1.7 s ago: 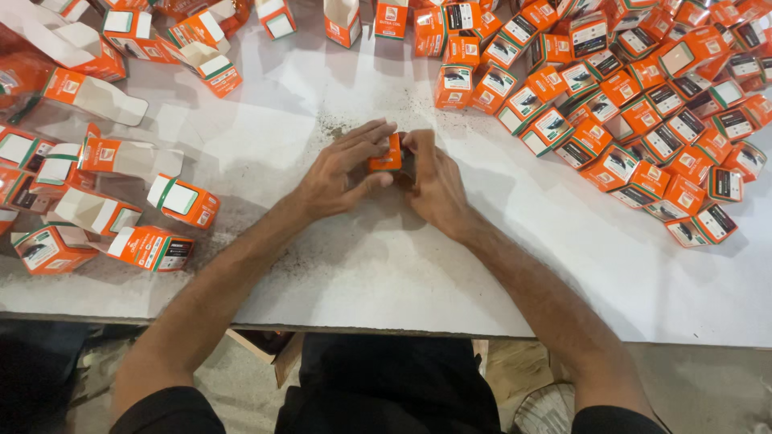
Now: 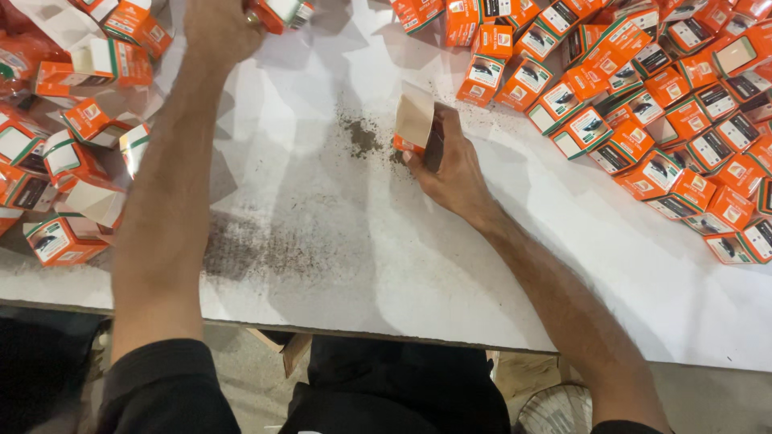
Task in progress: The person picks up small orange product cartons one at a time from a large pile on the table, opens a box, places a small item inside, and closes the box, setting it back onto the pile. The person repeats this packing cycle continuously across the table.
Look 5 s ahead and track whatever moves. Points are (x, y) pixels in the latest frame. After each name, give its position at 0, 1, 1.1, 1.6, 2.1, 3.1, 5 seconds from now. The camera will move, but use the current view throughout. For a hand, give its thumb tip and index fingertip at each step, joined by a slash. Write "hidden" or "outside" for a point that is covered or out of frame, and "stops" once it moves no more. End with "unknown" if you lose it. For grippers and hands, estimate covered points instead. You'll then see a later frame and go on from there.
orange carton: (414, 127) (414, 153) (408, 146) (402, 141) (401, 143) (404, 153) hidden
orange plastic pouch: (277, 12) (405, 145) (401, 148) (398, 147) hidden hidden hidden
orange carton: hidden (298, 6) (298, 6) (298, 6) (298, 6) (298, 6) (419, 127)
left hand: (275, 21)/(257, 1) (396, 136)/(398, 112) (393, 139)/(381, 102) (390, 167)/(388, 115) (394, 134)/(384, 127) (403, 174)/(409, 152) outside
right hand: (408, 153)/(431, 106) (410, 172)/(409, 126) (407, 173)/(411, 130) (415, 174)/(415, 122) (409, 174)/(411, 132) (412, 170)/(432, 134) (408, 149)/(432, 121)

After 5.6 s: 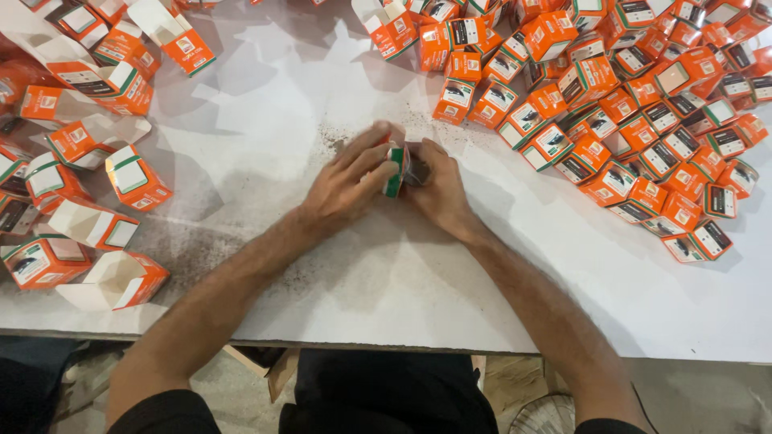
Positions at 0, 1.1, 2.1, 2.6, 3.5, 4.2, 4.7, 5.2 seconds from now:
orange carton: (408, 166) (383, 154) (394, 160) (454, 98) hidden hidden hidden hidden
orange plastic pouch: (393, 166) (376, 146) hidden hidden hidden hidden hidden hidden
orange carton: (388, 29) (388, 29) (388, 29) (388, 29) (415, 150) (406, 142) (401, 151) (408, 166)
orange plastic pouch: hidden hidden hidden hidden hidden (349, 89) (375, 62) (391, 163)
left hand: (384, 177)/(392, 160) (375, 151)/(386, 141) (381, 175)/(383, 167) (406, 61)/outside unknown
right hand: (391, 185)/(396, 149) (394, 184)/(390, 142) (393, 181)/(403, 150) (413, 145)/(448, 97) (415, 188)/(438, 146) (405, 177)/(427, 131) (397, 174)/(413, 136) (399, 184)/(396, 144)

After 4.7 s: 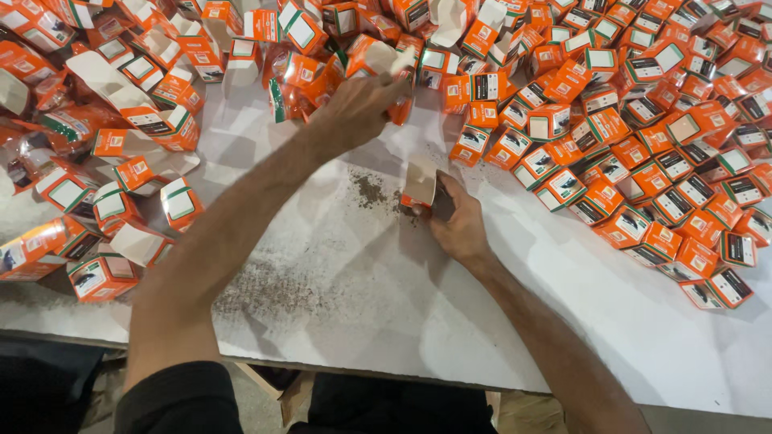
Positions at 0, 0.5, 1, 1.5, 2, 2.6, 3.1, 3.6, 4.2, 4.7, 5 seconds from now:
orange carton: (420, 187) (425, 199) (420, 198) (408, 194) (407, 195) (413, 196) (494, 137) hidden hidden hidden hidden
orange plastic pouch: (399, 106) (411, 197) (406, 192) hidden hidden hidden hidden hidden hidden hidden hidden
orange carton: (425, 141) (425, 141) (425, 141) (425, 141) (425, 141) (425, 141) (425, 141) (423, 150) (407, 202) (412, 197) (398, 189)
orange plastic pouch: (321, 82) (321, 82) (321, 82) (321, 82) (321, 82) (321, 82) (321, 82) (332, 71) (399, 186) (408, 192) (401, 185)
left hand: (389, 116)/(405, 101) (407, 222)/(416, 181) (408, 185)/(401, 160) (403, 175)/(403, 179) (402, 187)/(404, 168) (403, 202)/(405, 190) (405, 170)/(420, 136) (354, 97)/(355, 61) (387, 197)/(394, 180) (399, 180)/(400, 172) (398, 174)/(387, 163)
right hand: (416, 207)/(432, 172) (418, 217)/(415, 179) (407, 212)/(416, 178) (420, 217)/(414, 180) (413, 217)/(418, 189) (407, 209)/(428, 180) (456, 157)/(504, 121) (421, 184)/(451, 139) (408, 208)/(414, 168) (405, 211)/(412, 172) (408, 213)/(422, 169)

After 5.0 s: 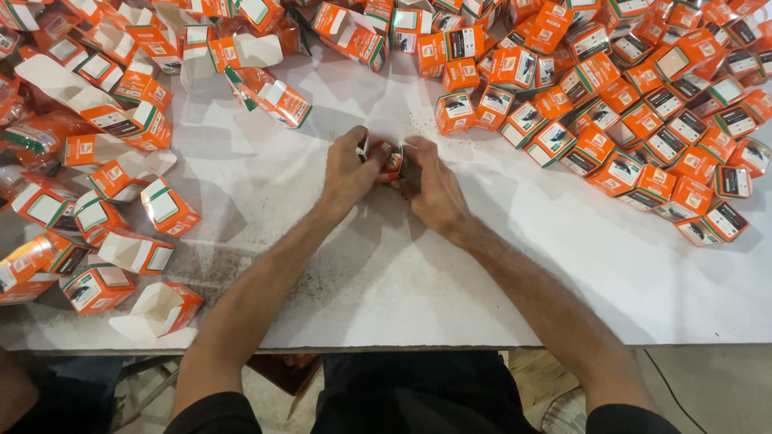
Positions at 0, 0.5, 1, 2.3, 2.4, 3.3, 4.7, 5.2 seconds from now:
orange carton: (286, 104) (286, 104) (286, 104) (393, 158) (392, 158) (394, 166) (390, 162) hidden
orange plastic pouch: (246, 87) (246, 87) (246, 87) (277, 96) (293, 106) (379, 162) hidden hidden
orange carton: (241, 52) (241, 52) (241, 52) (215, 69) (191, 88) stops
left hand: (385, 147)/(373, 137) (381, 152)/(384, 150) (384, 178)/(384, 157) (280, 108)/(277, 81) (298, 121)/(291, 100) (377, 163)/(357, 140) (386, 196)/(380, 178) (362, 91)/(356, 57)
right hand: (400, 186)/(409, 139) (404, 181)/(390, 153) (409, 190)/(407, 155) (392, 182)/(404, 142) (391, 187)/(401, 147) (388, 191)/(394, 148) (392, 190)/(391, 143) (458, 90)/(472, 45)

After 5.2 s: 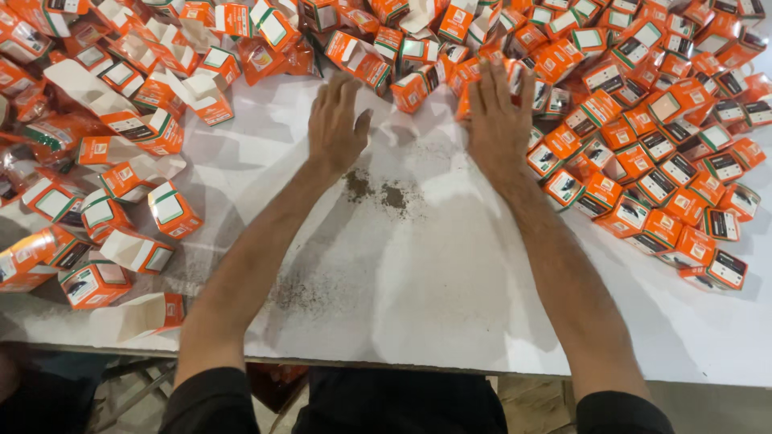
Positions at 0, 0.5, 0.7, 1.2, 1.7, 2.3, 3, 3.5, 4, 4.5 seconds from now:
orange carton: (414, 88) (403, 161) (438, 135) (399, 171) (403, 190) (384, 175) (385, 183) (389, 180) (483, 116) hidden
orange plastic pouch: hidden hidden hidden (313, 76) (388, 181) (382, 173) hidden hidden hidden hidden
orange carton: hidden (436, 113) (450, 118) (448, 126) (448, 126) (448, 126) (448, 126) (448, 126) (448, 126) (457, 141)
orange carton: (358, 60) (408, 115) (365, 45) (385, 57) stops
left hand: (369, 113)/(366, 81) (392, 136)/(410, 88) (350, 77)/(363, 34) (320, 87)/(321, 53) (372, 195)/(386, 180) (387, 178)/(373, 161) (387, 175)/(386, 168) (385, 190)/(385, 176) (390, 186)/(393, 147) (406, 133)/(431, 107)
right hand: (461, 118)/(477, 78) (440, 132)/(409, 135) (452, 125)/(411, 135) (388, 200)/(402, 165) (393, 210)/(391, 176) (390, 207)/(399, 161) (395, 204)/(396, 178) (393, 202)/(409, 171) (446, 151)/(481, 128) (443, 154)/(454, 132)

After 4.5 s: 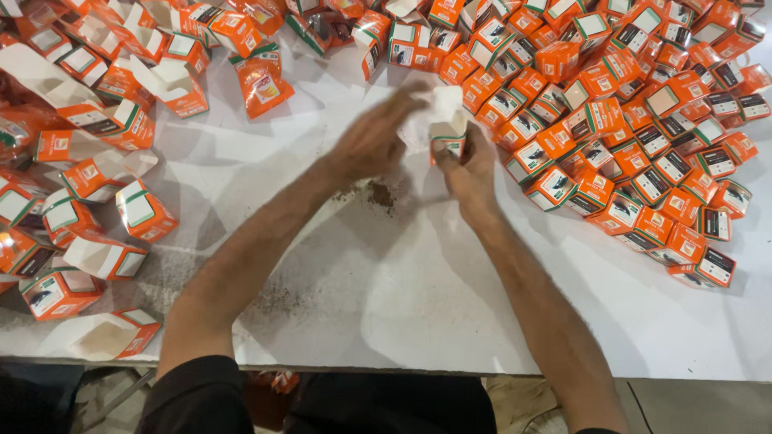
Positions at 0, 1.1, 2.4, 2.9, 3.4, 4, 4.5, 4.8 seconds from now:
orange carton: (448, 133) (392, 183) (375, 178) (376, 189) hidden hidden hidden hidden
orange carton: (370, 41) (370, 41) (370, 41) (370, 41) (361, 66) (387, 163) (394, 182) (386, 170)
orange plastic pouch: (262, 82) (262, 82) (262, 82) (262, 82) (262, 82) (271, 78) (375, 164) (371, 167)
left hand: (395, 124)/(420, 97) (372, 190)/(373, 170) (367, 189)/(376, 166) (365, 200)/(369, 191) (369, 93)/(373, 43) (288, 84)/(284, 51) (372, 179)/(373, 154) (376, 183)/(379, 163)
right hand: (433, 146)/(445, 123) (381, 200)/(381, 161) (387, 201)/(390, 170) (382, 202)/(380, 185) (414, 156)/(453, 107) (383, 181)/(391, 142) (389, 193)/(385, 160) (386, 194)/(383, 155)

